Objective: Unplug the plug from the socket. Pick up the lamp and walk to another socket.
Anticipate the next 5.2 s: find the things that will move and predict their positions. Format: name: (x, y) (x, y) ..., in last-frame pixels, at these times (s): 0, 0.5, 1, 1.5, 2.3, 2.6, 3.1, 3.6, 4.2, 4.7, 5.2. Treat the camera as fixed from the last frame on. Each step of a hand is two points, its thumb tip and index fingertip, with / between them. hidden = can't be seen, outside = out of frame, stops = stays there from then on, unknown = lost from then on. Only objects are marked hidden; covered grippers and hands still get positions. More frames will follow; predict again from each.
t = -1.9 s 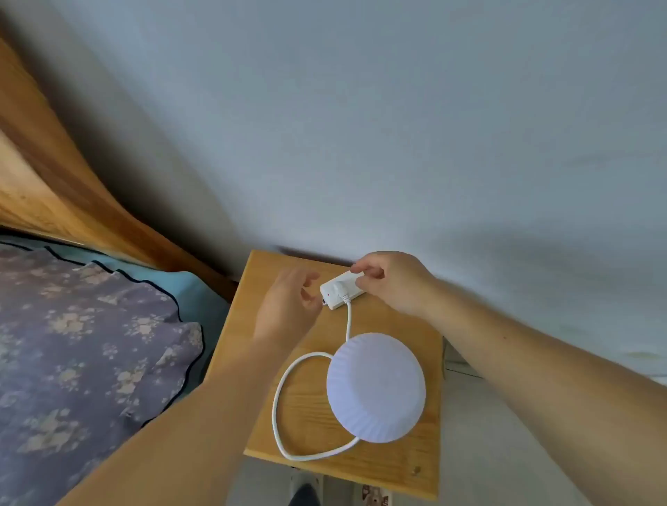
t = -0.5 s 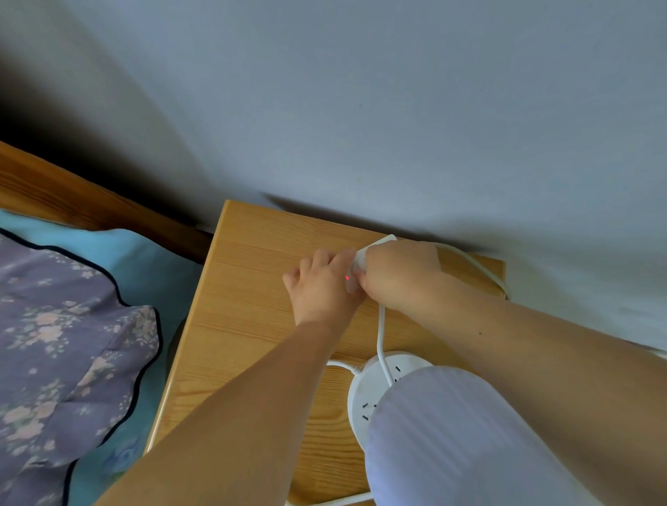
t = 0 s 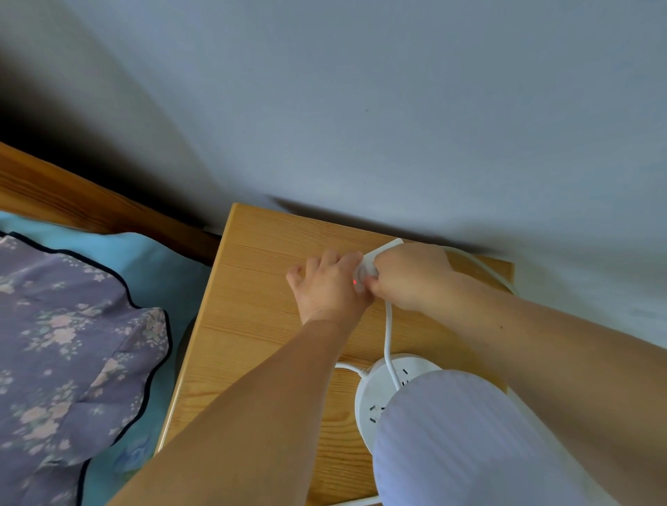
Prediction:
white table lamp with pleated shade: (443, 443) (443, 443) (443, 443) (443, 443) (443, 443) (443, 443) (432, 453) outside hidden hidden hidden
white power plug with cord: (371, 267) (371, 266) (383, 264) (390, 269) (330, 315) (368, 375) (394, 420) hidden hidden hidden hidden
left hand: (372, 281)/(360, 255) (372, 280)/(358, 254) (372, 285)/(358, 255) (378, 297)/(358, 248) (348, 374)/(368, 370) (385, 453)/(407, 451) outside/(421, 492) outside unknown
right hand: (369, 266)/(387, 288) (366, 265)/(387, 283) (373, 264)/(392, 275) (388, 265)/(412, 295) (347, 383)/(366, 335) outside/(419, 425) outside/(444, 449) outside unknown

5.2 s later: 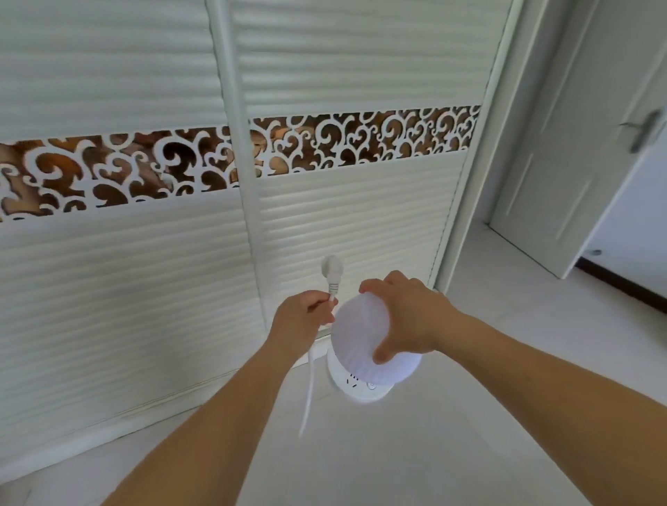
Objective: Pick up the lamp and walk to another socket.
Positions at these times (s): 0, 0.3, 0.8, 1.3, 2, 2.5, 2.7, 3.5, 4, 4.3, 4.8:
white table lamp with pleated shade: (367, 345) (480, 333) (622, 307) outside outside outside outside outside outside outside outside
white power plug with cord: (331, 269) (468, 255) (617, 223) outside outside outside outside outside outside outside outside
left hand: (331, 301)/(339, 306) (461, 281)/(470, 286) (601, 242)/(606, 248) outside outside outside outside outside outside outside outside
right hand: (371, 358)/(357, 287) (489, 338)/(486, 274) (623, 295)/(646, 253) outside outside outside outside outside outside outside outside

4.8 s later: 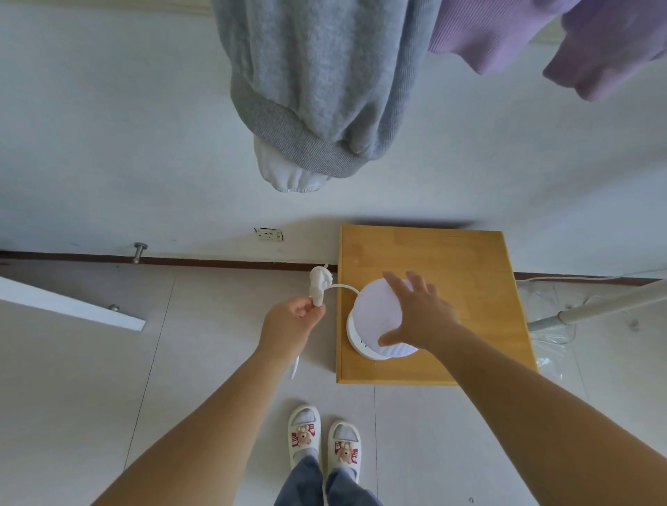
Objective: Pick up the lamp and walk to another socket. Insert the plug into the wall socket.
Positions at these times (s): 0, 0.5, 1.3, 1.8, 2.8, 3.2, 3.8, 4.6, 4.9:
white power plug with cord: (320, 281) (297, 268) (254, 254) (271, 257) (272, 246) stops
left hand: (323, 302)/(324, 308) (305, 290)/(305, 298) (255, 270)/(261, 273) (272, 268)/(277, 268) (272, 252)/(275, 251) (270, 251)/(276, 250) stops
right hand: (376, 342)/(387, 272) (296, 285)/(305, 289) (247, 258)/(249, 257) (266, 263)/(267, 264) (268, 250)/(269, 254) (271, 248)/(273, 250) (268, 247)/(270, 250) stops

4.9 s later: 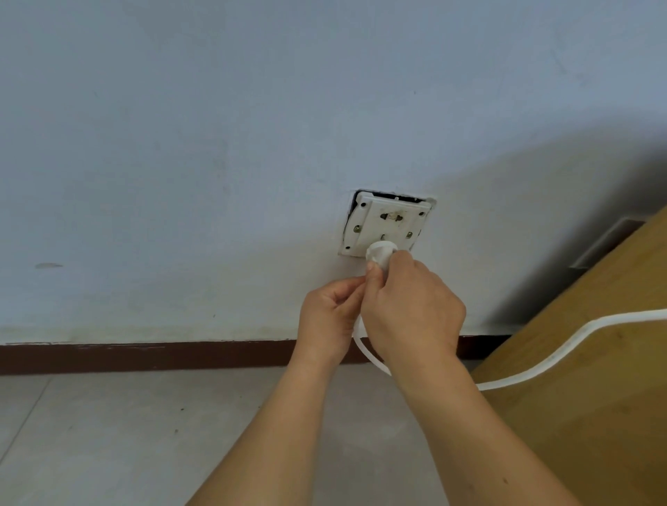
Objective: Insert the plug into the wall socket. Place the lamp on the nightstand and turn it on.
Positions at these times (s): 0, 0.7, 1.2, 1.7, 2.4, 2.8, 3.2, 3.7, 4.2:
left hand: (375, 273)/(389, 279) (376, 264)/(390, 282) (377, 268)/(392, 276) (373, 268)/(385, 287) (588, 155)/(611, 117) outside unknown
right hand: (376, 255)/(387, 270) (378, 245)/(390, 263) (377, 249)/(388, 271) (374, 248)/(386, 268) outside/(606, 260) unknown

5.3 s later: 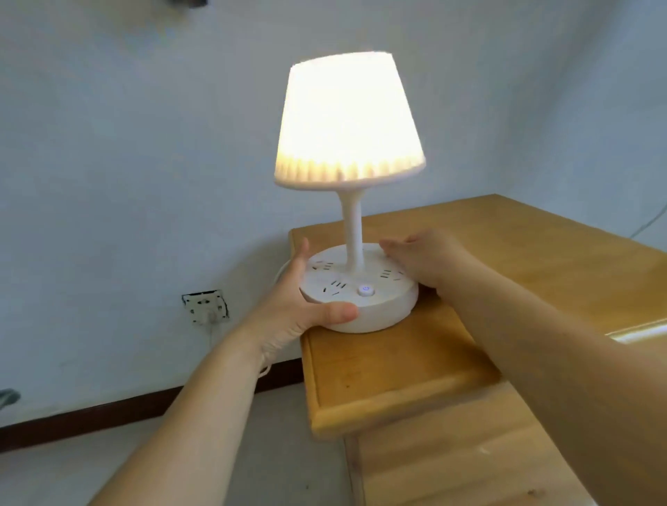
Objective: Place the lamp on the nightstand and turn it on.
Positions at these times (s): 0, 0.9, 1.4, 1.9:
white table lamp with pleated shade: (351, 183) (368, 192) stops

